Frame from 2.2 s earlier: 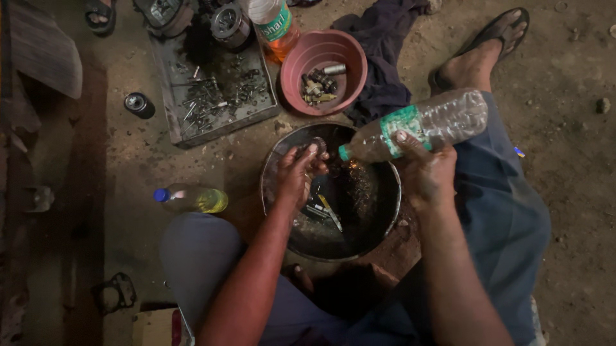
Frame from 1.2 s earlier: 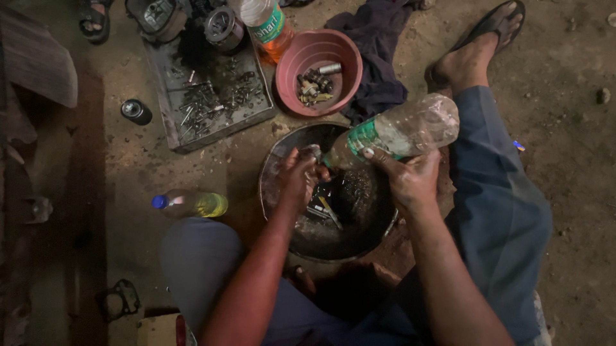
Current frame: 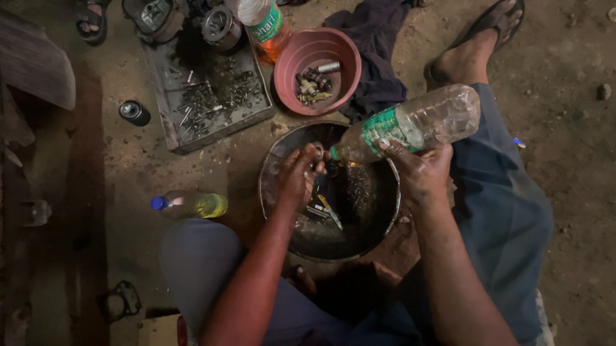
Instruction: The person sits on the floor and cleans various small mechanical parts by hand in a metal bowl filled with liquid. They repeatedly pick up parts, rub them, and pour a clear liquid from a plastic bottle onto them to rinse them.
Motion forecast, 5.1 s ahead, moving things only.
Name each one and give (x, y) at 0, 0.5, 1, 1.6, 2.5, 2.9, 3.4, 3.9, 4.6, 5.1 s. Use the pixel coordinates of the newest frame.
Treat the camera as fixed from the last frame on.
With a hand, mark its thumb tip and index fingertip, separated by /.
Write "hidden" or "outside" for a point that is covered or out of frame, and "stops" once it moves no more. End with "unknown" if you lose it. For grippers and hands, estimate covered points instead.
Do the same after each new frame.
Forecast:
clear plastic bottle with green cap and worn label: (408, 125) (415, 124) (410, 126) (409, 125) (405, 127) (404, 127) (409, 126) (407, 127) (411, 126) (426, 124)
small narrow metal gear: (317, 152) (315, 149) (315, 151) (310, 147) (312, 153) (313, 151) (308, 152) (304, 149) (319, 154) hidden
left hand: (311, 148)/(318, 150) (307, 144)/(313, 135) (309, 149)/(309, 133) (308, 146)/(307, 134) (310, 145)/(308, 139) (308, 142)/(311, 150) (296, 144)/(315, 147) (291, 142)/(314, 143) (325, 165)/(315, 145) (323, 193)/(317, 176)
right hand: (382, 142)/(397, 121) (390, 138)/(411, 112) (382, 142)/(402, 120) (382, 140)/(400, 118) (378, 144)/(395, 120) (378, 142)/(393, 122) (386, 141)/(400, 121) (383, 143)/(404, 119) (385, 144)/(402, 123) (438, 117)/(424, 108)

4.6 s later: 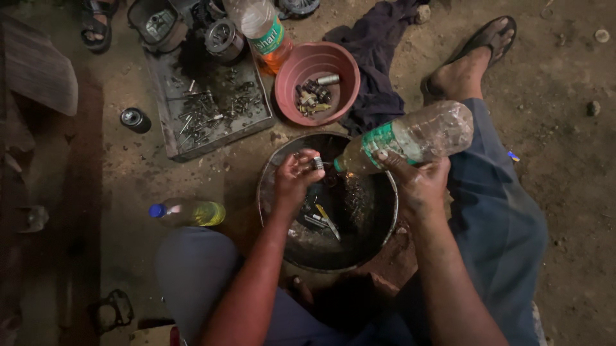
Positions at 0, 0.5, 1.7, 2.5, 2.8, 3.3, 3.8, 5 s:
clear plastic bottle with green cap and worn label: (406, 137) (419, 139) (429, 134) (381, 142) (383, 144) (389, 144) (391, 145) (397, 142)
left hand: (322, 174)/(313, 155) (320, 201)/(314, 184) (305, 203)/(296, 190) (294, 159)/(310, 162) (323, 180)/(315, 167) (323, 175)/(317, 167) (321, 173)/(321, 166) (292, 160)/(314, 167)
right hand: (382, 155)/(398, 135) (432, 129)/(419, 120) (448, 122)/(427, 117) (362, 160)/(381, 133) (363, 163)/(380, 137) (366, 163)/(386, 134) (368, 162)/(384, 140) (378, 159)/(394, 136)

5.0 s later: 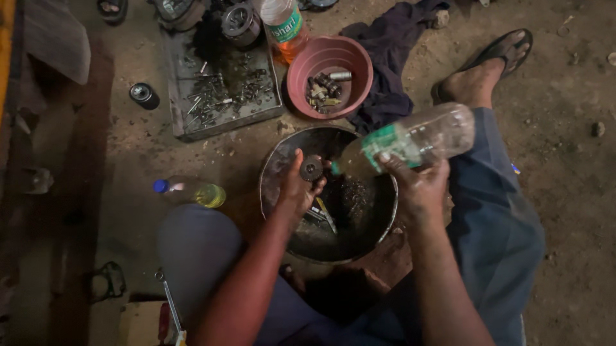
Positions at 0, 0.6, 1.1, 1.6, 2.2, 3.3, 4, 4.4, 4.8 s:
clear plastic bottle with green cap and worn label: (405, 142) (420, 151) (415, 199) (425, 190) stops
round toothed metal gear with hub: (311, 168) (312, 162) (295, 155) (291, 147) (284, 136) (323, 154) stops
thin yellow hacksaw blade piece: (326, 215) (326, 215) (326, 215) (326, 215) hidden (366, 165) (348, 168) (365, 161) (361, 163)
left hand: (297, 151)/(318, 159) (310, 156)/(317, 153) (302, 155)/(300, 145) (282, 148)/(289, 136) (266, 138)/(280, 123) (308, 146)/(325, 137) (312, 151)/(326, 140) stops
right hand: (386, 156)/(404, 136) (435, 136)/(437, 132) (450, 104)/(445, 104) (362, 184)/(363, 169) (337, 213)/(340, 207) (338, 156)/(341, 154) (336, 159)/(336, 156) (342, 160)/(342, 154) (341, 164)/(339, 156)

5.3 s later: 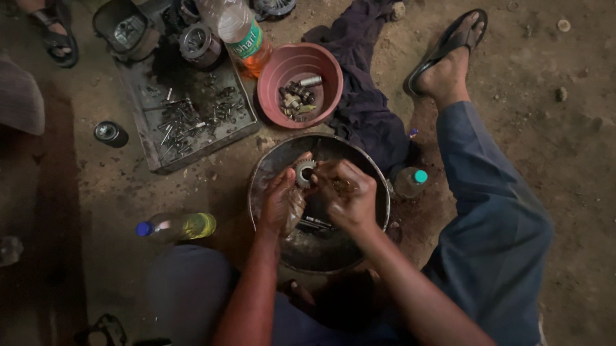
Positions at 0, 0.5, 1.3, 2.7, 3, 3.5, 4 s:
round toothed metal gear with hub: (307, 174) (307, 174) (310, 173) (316, 176) (321, 177) (329, 177) (325, 174)
thin yellow hacksaw blade piece: (339, 181) (340, 182) (343, 172) (344, 184) (354, 184) (364, 185) (360, 183)
left hand: (290, 168)/(306, 155) (290, 167)/(310, 156) (292, 166)/(311, 155) (297, 148)/(304, 136) (295, 147)/(302, 135) (295, 147)/(302, 136) (304, 147)/(310, 137)
right hand: (319, 178)/(319, 173) (320, 178)/(321, 173) (321, 174)/(326, 173) (325, 182)/(331, 176) (336, 180)/(340, 174) (345, 182)/(350, 180) (339, 180)/(347, 177)

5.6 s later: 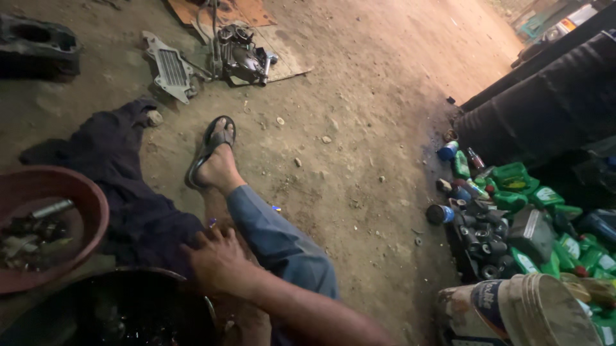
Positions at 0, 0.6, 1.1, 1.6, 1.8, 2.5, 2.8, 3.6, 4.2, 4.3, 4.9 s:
clear plastic bottle with green cap and worn label: hidden (233, 284) (181, 263) (139, 334) outside (154, 328) (168, 314) (169, 322) (199, 288) (199, 287) (180, 308)
right hand: (188, 292)/(181, 249) (207, 309)/(199, 289) (215, 262)/(212, 240) outside/(152, 305) outside/(133, 331) outside/(156, 313) (158, 333)/(169, 301) (159, 337)/(168, 305) (186, 303)/(196, 270) (186, 303)/(199, 269) (161, 330)/(181, 286)

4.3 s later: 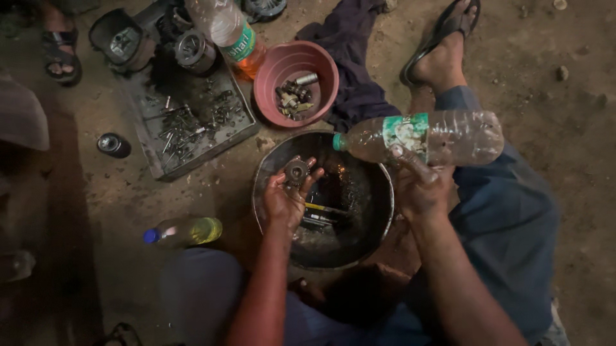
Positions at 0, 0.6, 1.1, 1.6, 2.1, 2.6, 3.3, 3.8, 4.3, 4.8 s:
clear plastic bottle with green cap and worn label: (420, 138) (396, 152) (392, 158) (394, 157) (401, 155) (387, 163) (384, 160) (388, 145) (394, 137) (401, 134)
round toothed metal gear with hub: (296, 172) (295, 172) (300, 171) (300, 165) (303, 169) (300, 175) (298, 174) (295, 182) (296, 185) (294, 180)
left hand: (283, 175)/(298, 158) (312, 173)/(299, 160) (300, 172)/(294, 156) (306, 172)/(294, 153) (302, 173)/(300, 149) (308, 174)/(303, 166) (287, 168)/(297, 151) (296, 166)/(287, 163) (291, 166)/(291, 169) (284, 163)/(293, 168)
right hand: (399, 152)/(418, 128) (370, 167)/(394, 141) (372, 173)/(385, 153) (375, 170)/(379, 157) (375, 171)/(386, 152) (363, 183)/(375, 160) (365, 177)/(378, 155) (369, 163)/(386, 137) (388, 141)/(383, 130) (392, 140)/(387, 128)

